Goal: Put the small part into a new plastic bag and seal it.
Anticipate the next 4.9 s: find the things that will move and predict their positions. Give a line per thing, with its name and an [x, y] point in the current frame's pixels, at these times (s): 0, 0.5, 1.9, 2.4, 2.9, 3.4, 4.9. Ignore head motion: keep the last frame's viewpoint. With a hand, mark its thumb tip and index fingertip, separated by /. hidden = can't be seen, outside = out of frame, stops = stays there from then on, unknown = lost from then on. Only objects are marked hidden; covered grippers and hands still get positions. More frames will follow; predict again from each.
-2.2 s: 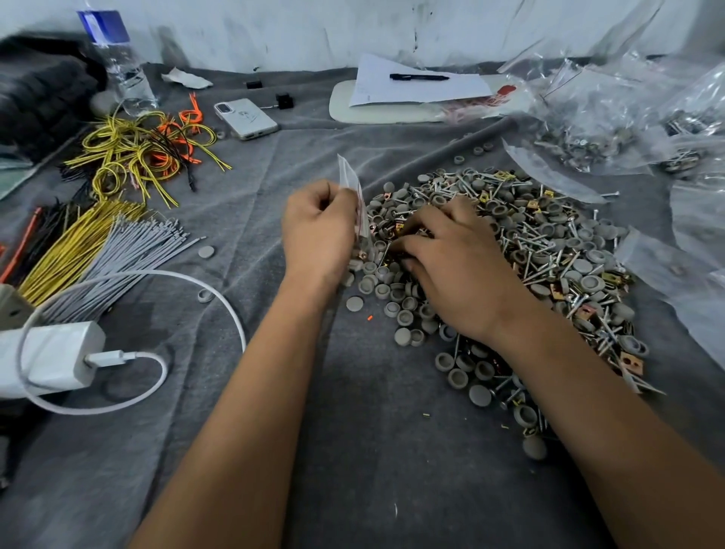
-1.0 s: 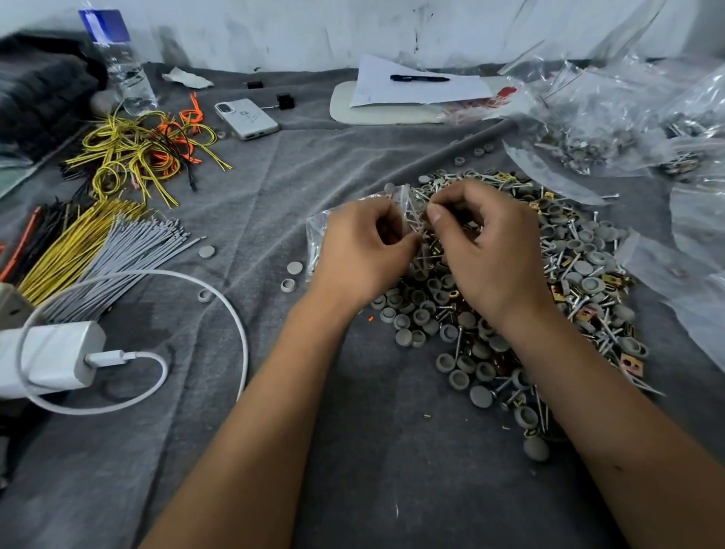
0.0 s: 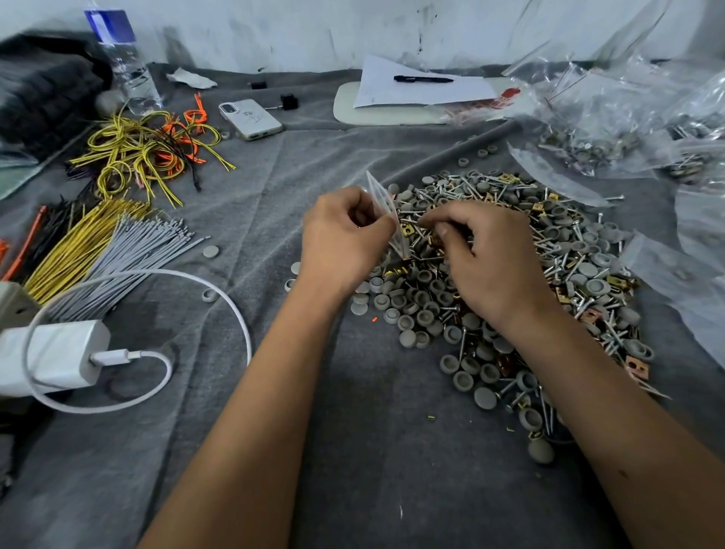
clear zip plastic bag: [387, 213] [385, 216] [398, 233] [392, 249] [386, 246] [391, 243] [394, 239]
small brass square nut: [432, 230] [417, 242] [420, 221] [427, 239] [417, 235] [426, 242] [426, 238]
left hand: [384, 221]/[378, 228] [378, 221]/[375, 213] [409, 214]/[421, 240] [416, 234]/[411, 245] [408, 231]/[405, 238] [425, 235]/[412, 245] [427, 250]/[416, 247]
right hand: [442, 224]/[420, 213] [431, 241]/[413, 230] [424, 222]/[430, 224] [419, 251]/[418, 235] [420, 246]/[416, 231] [428, 251]/[420, 239] [438, 237]/[424, 234]

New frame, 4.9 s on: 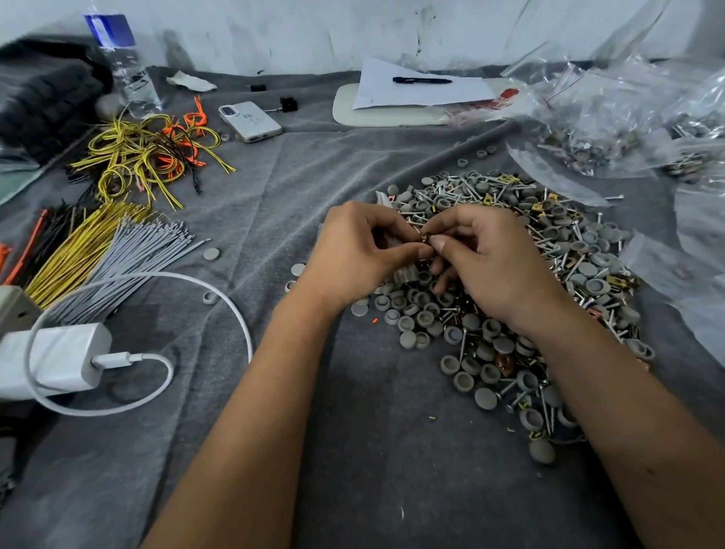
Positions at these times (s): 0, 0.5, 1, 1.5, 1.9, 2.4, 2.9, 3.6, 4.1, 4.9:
clear zip plastic bag: [394, 240] [396, 238] [395, 242] [393, 231] [382, 235] [376, 236] [383, 236] [366, 225] [396, 226] [407, 233]
left hand: [427, 251]/[416, 248] [427, 252]/[415, 251] [422, 241]/[416, 243] [418, 231]/[416, 242] [421, 236]/[419, 247] [419, 237]/[420, 253] [408, 230]/[400, 237] [365, 195]/[332, 172] [395, 205]/[389, 238] [403, 244]/[412, 239]
right hand: [437, 238]/[424, 236] [436, 243]/[422, 243] [437, 234]/[428, 231] [438, 229]/[424, 218] [439, 231]/[426, 227] [441, 238]/[425, 225] [446, 233]/[432, 226] [394, 274]/[398, 263] [433, 230]/[427, 219] [432, 225]/[432, 224]

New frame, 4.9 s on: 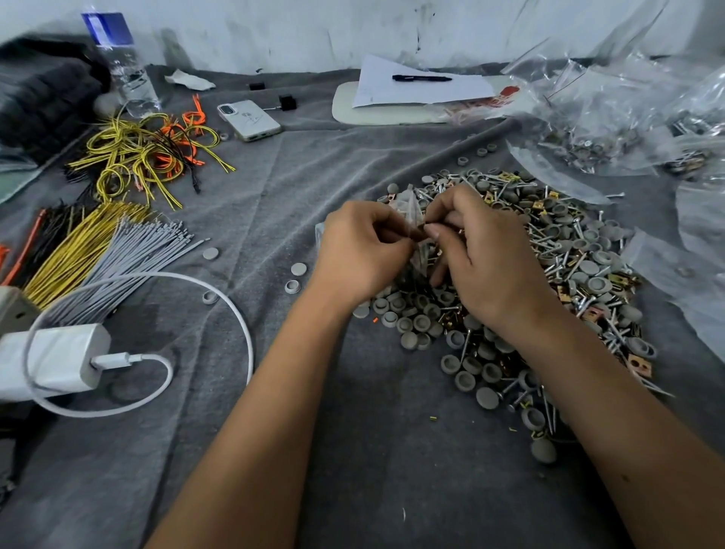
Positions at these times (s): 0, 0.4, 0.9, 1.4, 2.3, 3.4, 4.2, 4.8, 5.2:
clear zip plastic bag: [408, 232] [409, 237] [401, 237] [326, 205] [411, 236] [420, 240] [419, 239] [363, 210] [247, 180]
left hand: [404, 243]/[412, 238] [405, 230]/[397, 211] [400, 222]/[397, 202] [309, 178]/[310, 164] [405, 234]/[404, 217] [415, 235]/[422, 209] [417, 225]/[420, 202] [348, 191]/[345, 172] [214, 149]/[199, 138]
right hand: [432, 224]/[432, 222] [426, 238]/[421, 229] [429, 229]/[412, 215] [397, 275]/[385, 253] [441, 211]/[436, 200] [426, 244]/[416, 241] [415, 242]/[406, 244] [435, 207]/[433, 178] [393, 266]/[364, 241]

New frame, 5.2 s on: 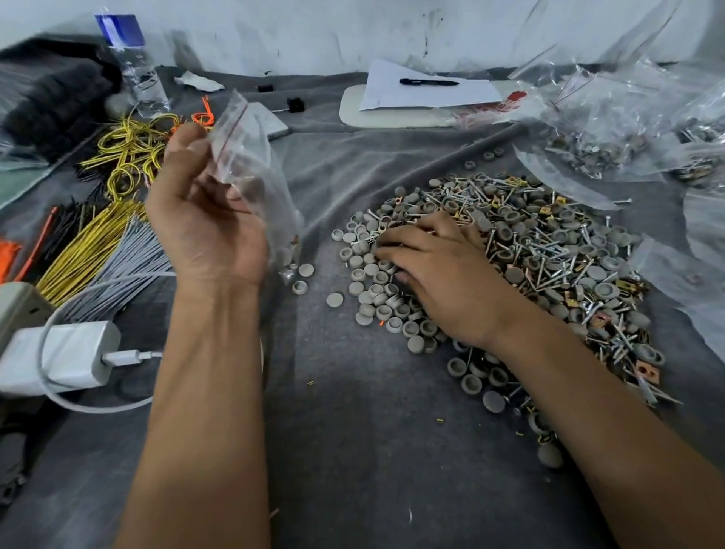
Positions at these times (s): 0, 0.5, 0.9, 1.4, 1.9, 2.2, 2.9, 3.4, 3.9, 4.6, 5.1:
clear zip plastic bag: [258, 181] [357, 204] [367, 222] [378, 226] [314, 204] [329, 202] [376, 227] [409, 240] [425, 236] [379, 216] [379, 218]
small brass square nut: hidden hidden hidden hidden [399, 280] [399, 280] [421, 251] [438, 229] [431, 228] hidden hidden
left hand: [228, 150]/[213, 139] [340, 196]/[341, 182] [354, 208]/[357, 193] [367, 217]/[371, 201] [288, 197]/[279, 197] [308, 192]/[302, 187] [361, 206]/[363, 190] [428, 244]/[421, 228] [418, 231]/[413, 209] [364, 197]/[359, 178] [366, 197]/[361, 178]
right hand: [400, 268]/[372, 243] [389, 279]/[392, 259] [385, 293]/[393, 283] [398, 285]/[395, 266] [403, 265]/[403, 265] [415, 248]/[409, 243] [400, 268]/[410, 263] [448, 219]/[440, 217] [438, 231]/[426, 215] [438, 263]/[438, 232] [442, 240]/[453, 229]

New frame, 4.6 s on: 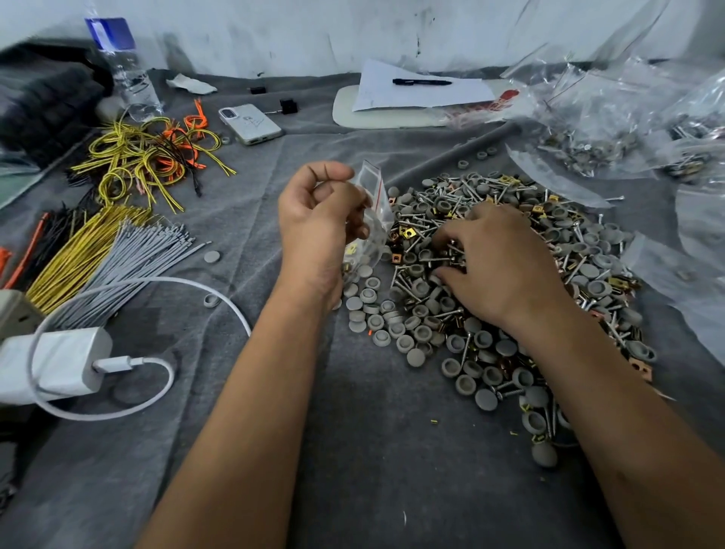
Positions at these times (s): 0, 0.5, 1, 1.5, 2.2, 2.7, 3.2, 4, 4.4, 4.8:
clear zip plastic bag: [370, 217] [371, 219] [368, 220] [358, 218] [405, 234] [413, 237] [399, 226] [325, 200] [329, 202] [395, 227]
small metal screw: [394, 276] [394, 276] [394, 276] [383, 277] [422, 212] hidden hidden hidden hidden hidden
left hand: [355, 199]/[350, 179] [357, 198]/[352, 180] [357, 199]/[351, 180] [344, 196]/[337, 178] [394, 235]/[394, 217] [406, 232]/[403, 210] [388, 210]/[379, 192] [305, 182]/[293, 172] [311, 186]/[301, 173] [385, 220]/[379, 204]
right hand: [431, 263]/[431, 232] [435, 240]/[446, 229] [399, 255]/[398, 247] [383, 277]/[394, 261] [433, 212]/[427, 199] [424, 251]/[413, 237] [421, 231]/[417, 219] [374, 220]/[373, 208] [382, 235]/[377, 223] [429, 206]/[429, 192]

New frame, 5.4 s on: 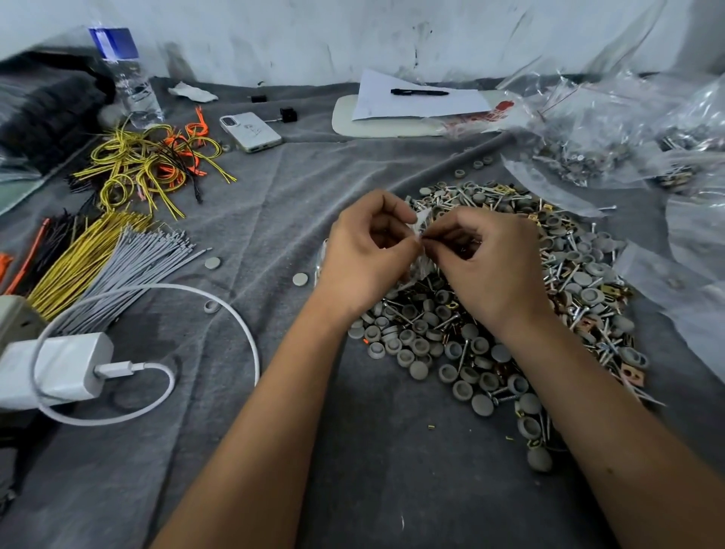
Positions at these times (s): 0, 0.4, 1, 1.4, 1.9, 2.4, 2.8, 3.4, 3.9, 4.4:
clear zip plastic bag: [417, 243] [407, 234] [394, 219] [435, 221] [425, 251] [420, 252] [417, 255] [418, 268] [422, 274] [426, 277]
left hand: [411, 244]/[406, 227] [398, 228]/[390, 213] [364, 194]/[355, 190] [404, 232]/[400, 222] [386, 199]/[391, 206] [383, 195]/[382, 206] [381, 198]/[375, 213] [413, 222]/[411, 219] [417, 229]/[422, 224] [416, 227]/[417, 233]
right hand: [425, 243]/[423, 232] [440, 211]/[434, 205] [439, 208]/[429, 217] [503, 164]/[484, 183] [471, 187]/[456, 196] [461, 191]/[447, 206] [456, 195]/[444, 211] [435, 211]/[431, 211] [430, 216]/[428, 215] [427, 221]/[429, 221]

